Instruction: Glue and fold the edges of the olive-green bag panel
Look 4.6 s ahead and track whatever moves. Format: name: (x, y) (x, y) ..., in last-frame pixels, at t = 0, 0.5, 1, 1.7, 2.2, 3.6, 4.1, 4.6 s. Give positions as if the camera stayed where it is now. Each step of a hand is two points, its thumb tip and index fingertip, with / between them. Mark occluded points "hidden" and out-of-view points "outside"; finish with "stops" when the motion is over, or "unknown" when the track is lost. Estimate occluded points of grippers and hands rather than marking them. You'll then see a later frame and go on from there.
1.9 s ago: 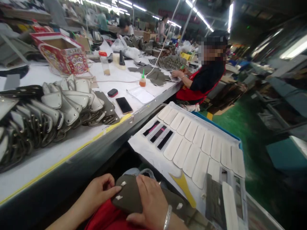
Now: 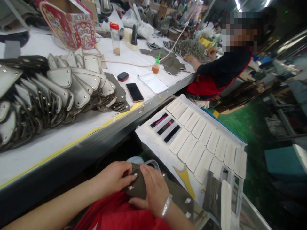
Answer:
olive-green bag panel: (157, 190) (162, 192) (161, 190) (158, 192) (160, 191) (159, 198) (161, 200) (160, 192)
left hand: (136, 178)/(129, 181) (137, 173)/(126, 180) (135, 173)/(125, 179) (133, 177)/(127, 175) (131, 177)/(125, 179) (130, 182)/(128, 176) stops
right hand: (129, 204)/(141, 168) (133, 202)/(145, 168) (132, 204)/(142, 168) (140, 180)/(142, 166) (129, 206)/(140, 167) (130, 204)/(140, 169) (127, 205)/(141, 171) (129, 203)/(138, 171)

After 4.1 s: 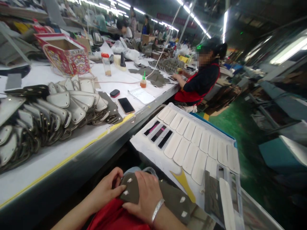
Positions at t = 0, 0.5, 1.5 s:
left hand: (125, 184)/(123, 180) (124, 183)/(123, 178) (137, 203)/(145, 174)
right hand: (124, 206)/(135, 173) (126, 204)/(132, 173) (158, 222)/(161, 181)

